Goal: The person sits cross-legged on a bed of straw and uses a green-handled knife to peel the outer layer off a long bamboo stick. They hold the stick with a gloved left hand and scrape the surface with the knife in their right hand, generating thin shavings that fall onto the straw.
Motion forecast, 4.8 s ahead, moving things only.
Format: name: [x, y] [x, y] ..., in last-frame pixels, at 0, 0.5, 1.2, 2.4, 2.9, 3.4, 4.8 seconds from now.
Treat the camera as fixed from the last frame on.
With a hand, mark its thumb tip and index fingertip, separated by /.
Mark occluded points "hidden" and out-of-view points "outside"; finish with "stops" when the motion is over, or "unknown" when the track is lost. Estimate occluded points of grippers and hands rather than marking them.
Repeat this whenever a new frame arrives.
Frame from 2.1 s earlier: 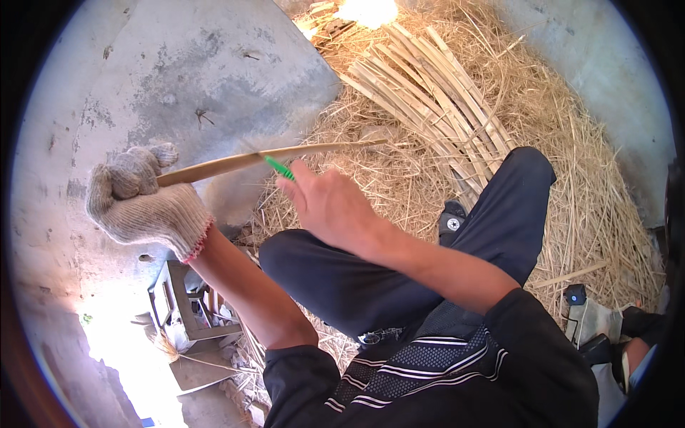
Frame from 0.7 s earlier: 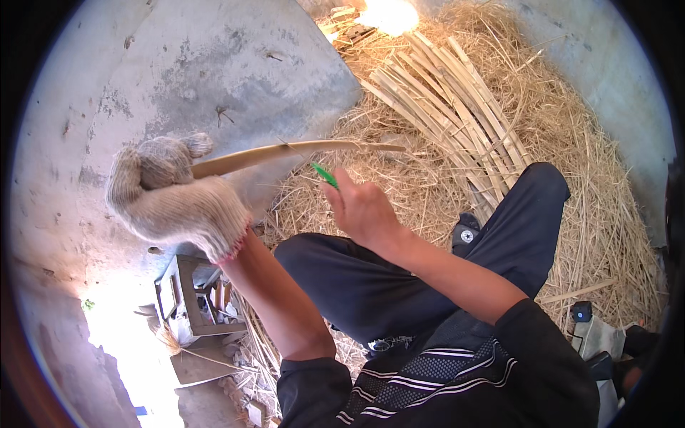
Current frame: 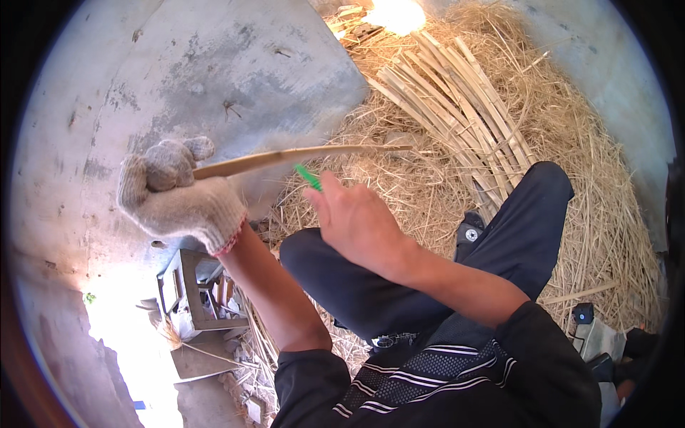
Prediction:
long bamboo stick: [291, 154] [303, 151] [320, 143] [320, 132] [302, 136] [284, 151] [279, 164]
green-handled utility knife: [308, 178] [329, 174] [355, 158] [359, 145] [352, 158] [329, 166] [352, 170]
left hand: [137, 166]/[156, 200] [141, 156]/[166, 198] [137, 144]/[160, 191] [132, 126]/[150, 141] [129, 135]/[148, 170] [129, 161]/[149, 194] [129, 190]/[157, 217]
right hand: [309, 197]/[326, 196] [340, 190]/[354, 191] [356, 176]/[368, 180] [357, 162]/[364, 163] [358, 171]/[369, 176] [337, 180]/[349, 183] [348, 180]/[360, 182]

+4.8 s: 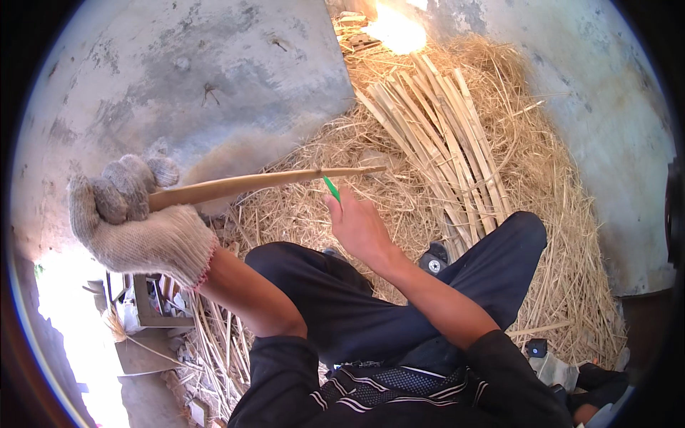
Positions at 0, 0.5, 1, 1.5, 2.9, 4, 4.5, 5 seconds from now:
long bamboo stick: [265, 180] [255, 181] [259, 187] [248, 185] [273, 182] [273, 181] [293, 175] [265, 180]
green-handled utility knife: [332, 188] [331, 185] [306, 206] [295, 198] [312, 167] [339, 166] [454, 223] [499, 217]
left hand: [80, 186]/[111, 228] [78, 181]/[108, 223] [77, 197]/[109, 238] [78, 211]/[111, 251] [81, 202]/[115, 244] [87, 189]/[111, 230] [104, 205]/[114, 192] [114, 187]/[109, 202]
right hand: [326, 199]/[337, 202] [331, 197]/[342, 202] [310, 216]/[323, 218] [305, 210]/[318, 210] [314, 185]/[327, 191] [341, 177]/[341, 198] [470, 244]/[459, 365] [499, 244]/[527, 337]

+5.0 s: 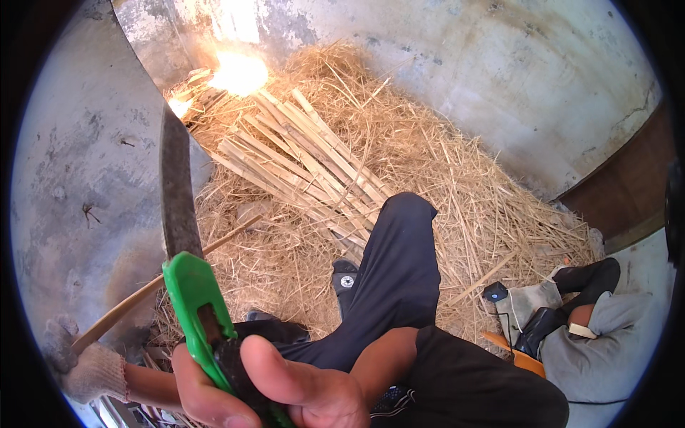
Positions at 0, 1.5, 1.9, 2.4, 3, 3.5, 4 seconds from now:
long bamboo stick: [156, 282] [158, 281] [138, 300] [129, 309] [131, 306] stops
green-handled utility knife: [199, 302] [179, 246] [227, 262] [205, 262] [224, 251] [209, 256] [215, 253]
right hand: [259, 304]/[247, 406] [183, 269]/[175, 302] [222, 273]/[234, 274] [210, 271]/[223, 270] [223, 258]/[235, 257] [212, 269]/[222, 268] [212, 261]/[226, 262]

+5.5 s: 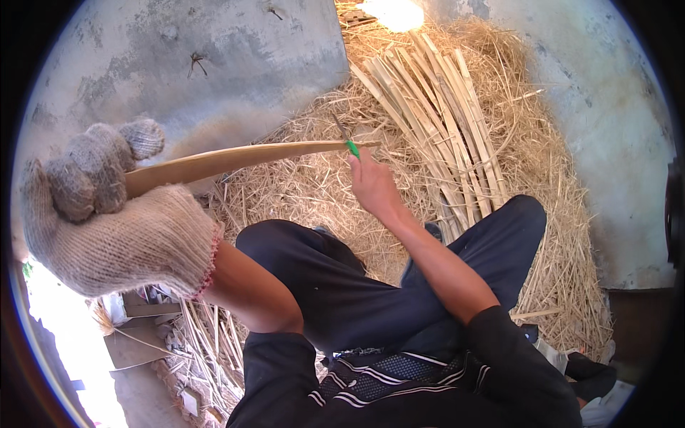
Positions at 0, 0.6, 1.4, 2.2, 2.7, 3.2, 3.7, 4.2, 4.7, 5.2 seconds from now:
long bamboo stick: [253, 154] [252, 158] [284, 167] [312, 141] [322, 142] [284, 146] [229, 148] [232, 183] [305, 234] [325, 151]
green-handled utility knife: [353, 149] [427, 160] [298, 198] [349, 153] [366, 154] [329, 154] [336, 143] [362, 147] [364, 153] hidden
left hand: [49, 181]/[73, 210] [54, 175]/[78, 207] [44, 220]/[99, 263] [46, 194]/[108, 243] [43, 175]/[96, 235] [42, 173]/[77, 227] [59, 134]/[93, 179] [64, 118]/[90, 163] [54, 134]/[110, 222] unknown
right hand: [357, 165]/[365, 164] [423, 162]/[431, 163] [315, 217]/[333, 208] [339, 177]/[353, 174] [360, 169]/[369, 170] [329, 168]/[341, 170] [337, 157]/[349, 154] [355, 155]/[366, 155] [365, 169]/[373, 163] [400, 188]/[404, 182]

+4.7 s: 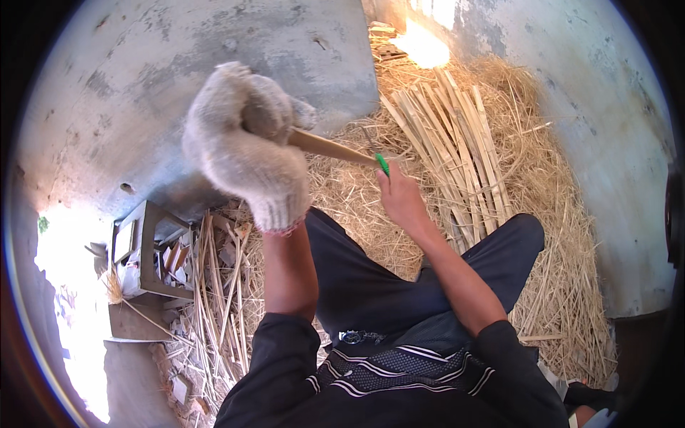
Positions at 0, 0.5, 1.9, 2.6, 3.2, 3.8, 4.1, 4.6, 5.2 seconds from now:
long bamboo stick: [340, 152] [353, 125] [325, 132] [320, 136] [323, 142] [385, 193] [386, 192] [383, 185] [381, 182]
green-handled utility knife: [383, 165] hidden [383, 164] [387, 172] [423, 176] [379, 215] [372, 222] [387, 209] [352, 231]
left hand: [222, 75]/[242, 128] [225, 43]/[237, 92] [185, 80]/[191, 120] [175, 86]/[181, 127] [169, 107]/[176, 151] [296, 268]/[302, 274] [296, 269]/[309, 274] [273, 231]/[292, 249] [275, 223]/[288, 245]
right hand: [383, 177]/[390, 174] [414, 204]/[418, 201] [382, 178]/[390, 179] [397, 198]/[401, 195] [426, 187]/[431, 187] [377, 228]/[386, 221] [365, 243]/[377, 233] [384, 223]/[394, 220] [364, 236]/[374, 231]

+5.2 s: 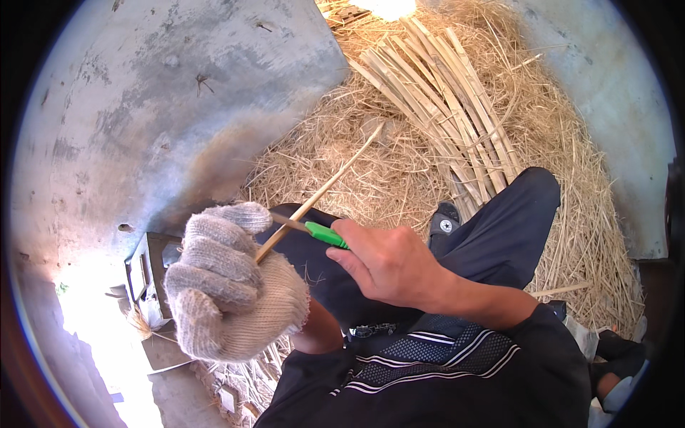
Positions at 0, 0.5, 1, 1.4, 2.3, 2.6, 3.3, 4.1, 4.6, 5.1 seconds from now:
long bamboo stick: [320, 193] [293, 176] [284, 139] [280, 128] [264, 128] [258, 132] [249, 146] [252, 141] stops
green-handled utility knife: [325, 234] [349, 166] [358, 141] [373, 167] [303, 181] [373, 131] [309, 151] [324, 143] [347, 140] [360, 139]
left hand: [198, 291]/[229, 299] [136, 236]/[178, 263] [105, 158]/[141, 193] [103, 150]/[136, 173] [97, 153]/[123, 159] [97, 160]/[125, 181] [98, 175]/[132, 196] [99, 175]/[128, 204] [104, 170]/[129, 202] [112, 168]/[132, 203]
right hand: [339, 238]/[352, 227] [351, 182]/[363, 179] [352, 150]/[361, 151] [371, 169]/[377, 171] [316, 191]/[325, 188] [363, 153]/[372, 150] [315, 170]/[328, 164] [332, 156]/[341, 154] [342, 148]/[352, 148] [356, 148]/[364, 151]

